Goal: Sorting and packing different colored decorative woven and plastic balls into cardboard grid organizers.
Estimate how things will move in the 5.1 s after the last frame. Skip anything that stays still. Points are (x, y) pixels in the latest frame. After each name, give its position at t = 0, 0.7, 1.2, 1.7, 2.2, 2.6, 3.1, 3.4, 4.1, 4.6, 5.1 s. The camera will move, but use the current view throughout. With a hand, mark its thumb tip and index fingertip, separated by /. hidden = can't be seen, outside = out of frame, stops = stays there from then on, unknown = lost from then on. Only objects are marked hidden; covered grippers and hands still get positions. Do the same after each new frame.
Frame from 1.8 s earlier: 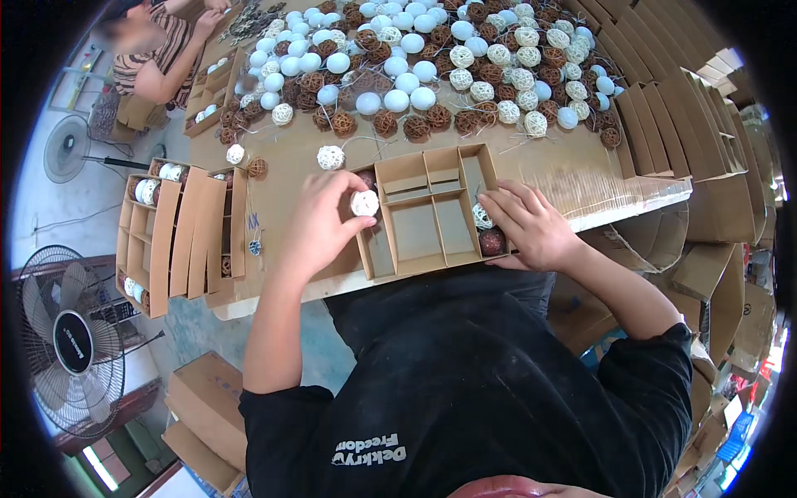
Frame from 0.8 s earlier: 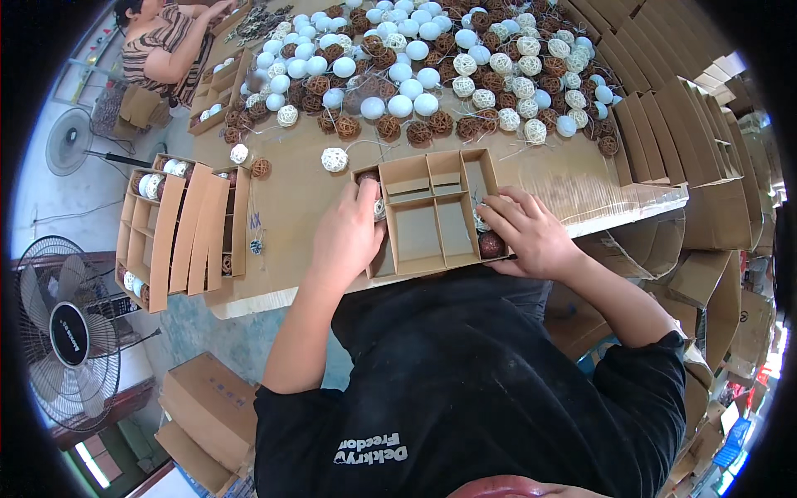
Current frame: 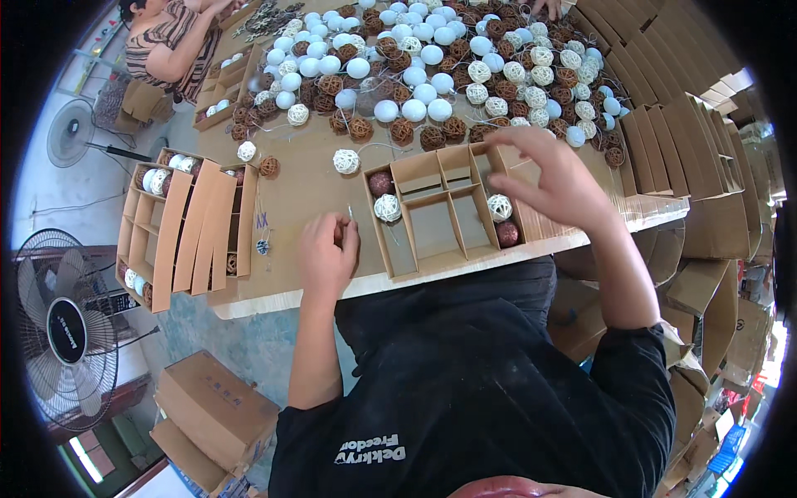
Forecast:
pale blue plastic ball: (413, 110) (419, 89) (395, 217) (391, 234) (393, 235) (397, 234) (393, 228) stops
pale blue plastic ball: (440, 110) (443, 97) (500, 166) (494, 173) (493, 179) stops
brown woven ball: (401, 131) (401, 131) (401, 131) (401, 131) (401, 131) (401, 131) (401, 131) (401, 131) (352, 140) (387, 257) (396, 256)
left hand: (352, 225)/(345, 226) (351, 219)/(341, 216) (411, 233)/(395, 201) (398, 252)/(388, 225) (400, 249)/(396, 226) (397, 250)/(390, 235) (343, 177)/(340, 144) (345, 179)/(339, 152) (347, 157)/(340, 129) (403, 266)/(387, 250) (392, 261)/(384, 246)
right hand: (496, 183)/(491, 137) (414, 109)/(422, 76) (471, 173)/(480, 132) (498, 190)/(500, 161) (494, 187)/(496, 166) (492, 184)/(494, 168) (514, 171)/(511, 169) (509, 172)/(507, 169) stops

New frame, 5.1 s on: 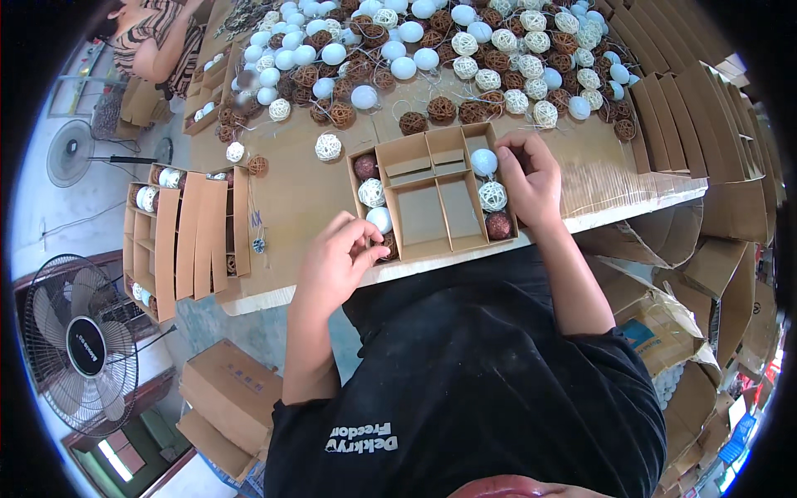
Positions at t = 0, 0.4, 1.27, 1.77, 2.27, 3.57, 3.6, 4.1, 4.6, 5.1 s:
white woven ball: (372, 192) (372, 192) (372, 192) (372, 192) (372, 192) (372, 192) (372, 192) (372, 192) (372, 192) (126, 235)
pale blue plastic ball: (379, 219) (379, 219) (379, 219) (379, 219) (379, 219) (379, 219) (379, 219) (379, 219) (379, 219) (142, 266)
pale blue plastic ball: (483, 162) (483, 162) (483, 162) (483, 162) (483, 162) (483, 162) (483, 162) (483, 162) (483, 162) (216, 121)
brown woven ball: (386, 248) (382, 247) (382, 247) (382, 247) (382, 247) (382, 247) (382, 247) (382, 247) (382, 247) (160, 294)
brown woven ball: (441, 111) (441, 110) (502, 140) (501, 122) (486, 138) (480, 140) (480, 140) (480, 140) (480, 140) (193, 93)
cardboard grid tray: (432, 192) (432, 192) (432, 192) (432, 192) (432, 192) (432, 192) (432, 192) (432, 192) (434, 189) (173, 195)
left hand: (383, 252)/(374, 238) (367, 227)/(360, 226) stops
right hand: (502, 151)/(500, 145) (436, 106)/(436, 88) (503, 138)/(500, 125) (488, 130)/(501, 115) (477, 142)/(491, 122) (499, 176)/(507, 169) (501, 178)/(509, 171) (508, 172)/(510, 168) (548, 128)/(546, 136) (537, 127)/(534, 137)

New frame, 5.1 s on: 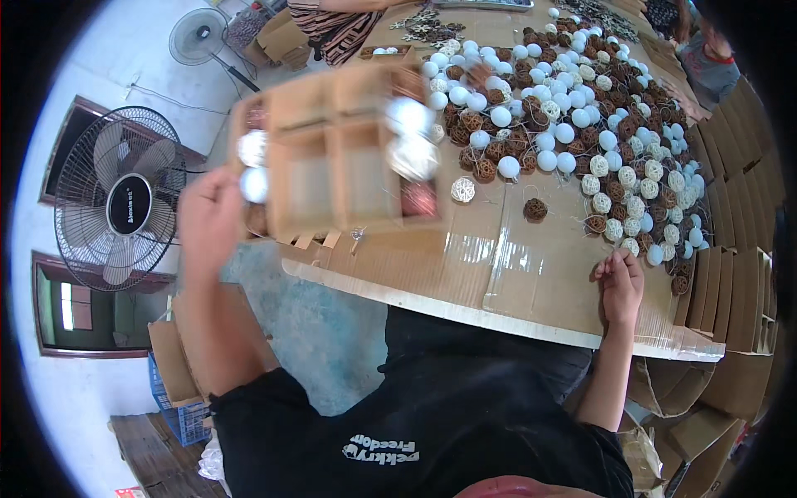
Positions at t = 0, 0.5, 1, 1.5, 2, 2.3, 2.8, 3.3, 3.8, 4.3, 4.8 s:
white woven ball: (253, 148) (208, 178) stops
pale blue plastic ball: (254, 184) (213, 191) stops
pale blue plastic ball: (407, 118) (269, 102) stops
brown woven ball: (257, 219) hidden hidden hidden (234, 203) (234, 203) (234, 203) (234, 203) (234, 203) (234, 203) hidden
brown woven ball: (406, 83) hidden hidden hidden (278, 91) (278, 91) (278, 91) (278, 91) (278, 91) (278, 91) hidden
cardboard grid tray: (334, 149) (242, 165) (246, 159) (246, 159) (275, 143) (266, 147) (263, 157) (274, 151) (269, 152) (266, 149) (260, 140)
stack of filled cardboard trays: (294, 186) (294, 186) (294, 187) (289, 175) (322, 169) (320, 174) (320, 174) (331, 170) (320, 172) (314, 172) (306, 156)
brown woven ball: hidden hidden hidden hidden hidden hidden hidden (313, 30) (283, 21) (570, 269) (570, 296)
left hand: (234, 180)/(242, 188) (192, 203)/(201, 220) (255, 229)/(271, 220) (267, 223)/(271, 212) (295, 222)/(308, 216) (298, 228)/(303, 225) (313, 226)/(309, 221) (312, 220)/(312, 215) (307, 221)/(307, 215) (339, 247)/(311, 219) (330, 196)/(309, 196)
right hand: (616, 254)/(610, 261) (613, 252)/(608, 259) (616, 252)/(610, 259) (603, 248)/(598, 256) (353, 62)/(375, 60) (304, 100)/(292, 94) (293, 88)/(283, 95) (293, 24)/(290, 37) (252, 9)/(257, 34) (561, 264)/(568, 258) (555, 297)/(570, 287)

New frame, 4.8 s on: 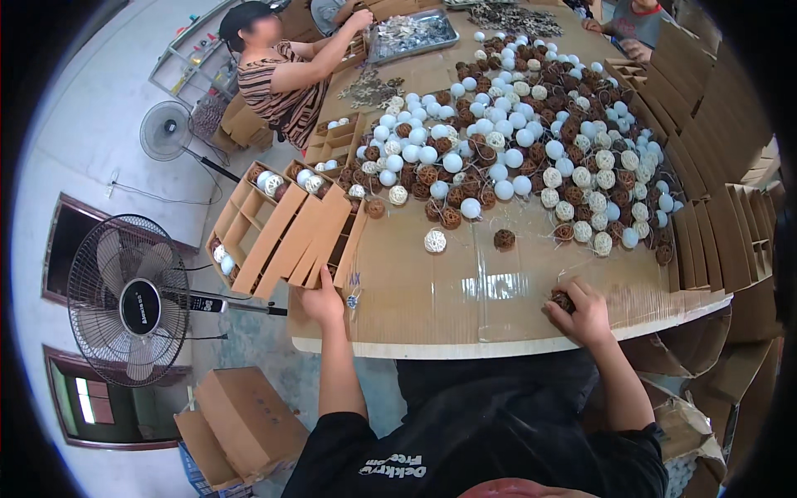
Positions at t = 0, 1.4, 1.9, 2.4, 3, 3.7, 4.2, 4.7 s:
white woven ball: (220, 253) (220, 253) (220, 253) (220, 253) (220, 253) (220, 253) (220, 253) (248, 144)
pale blue plastic ball: (228, 264) (228, 264) (228, 264) (228, 264) (228, 264) (228, 264) (228, 264) (258, 150)
cardboard grid tray: (253, 227) (258, 209) (258, 209) (258, 209) (258, 209) (258, 209) (261, 204) (298, 115)
stack of filled cardboard trays: (296, 234) (300, 217) (300, 217) (300, 217) (300, 217) (300, 217) (300, 214) (334, 211)
brown woven ball: (562, 301) (571, 253) stops
empty cardboard grid tray: hidden hidden (498, 312) (495, 310) (498, 295) stops
left hand: (325, 267)/(306, 270) (333, 269)/(325, 272) (345, 288)/(327, 274) (489, 335)/(489, 305) (506, 291)/(487, 264) (259, 291)/(246, 291) (245, 262)/(252, 249) (261, 180)/(273, 163)
right hand: (548, 306)/(559, 293) (774, 297)/(775, 291) (515, 353)/(519, 351) (483, 361)/(501, 344) (489, 356)/(499, 345) (503, 342)/(506, 330) (563, 312)/(562, 309) (616, 265)/(615, 266)

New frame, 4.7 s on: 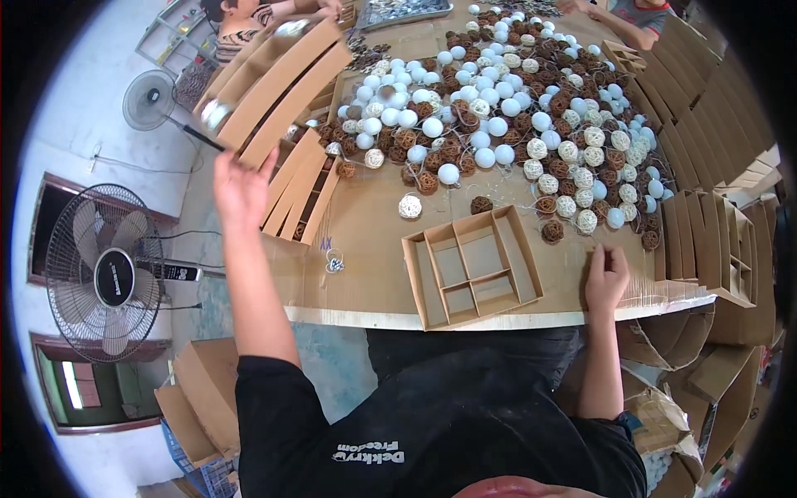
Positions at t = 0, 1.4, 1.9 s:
left hand: (226, 149)/(240, 131) (534, 101)/(537, 100) (397, 288)/(389, 269)
right hand: (599, 247)/(598, 249) (574, 244)/(578, 254) (585, 241)/(587, 245)

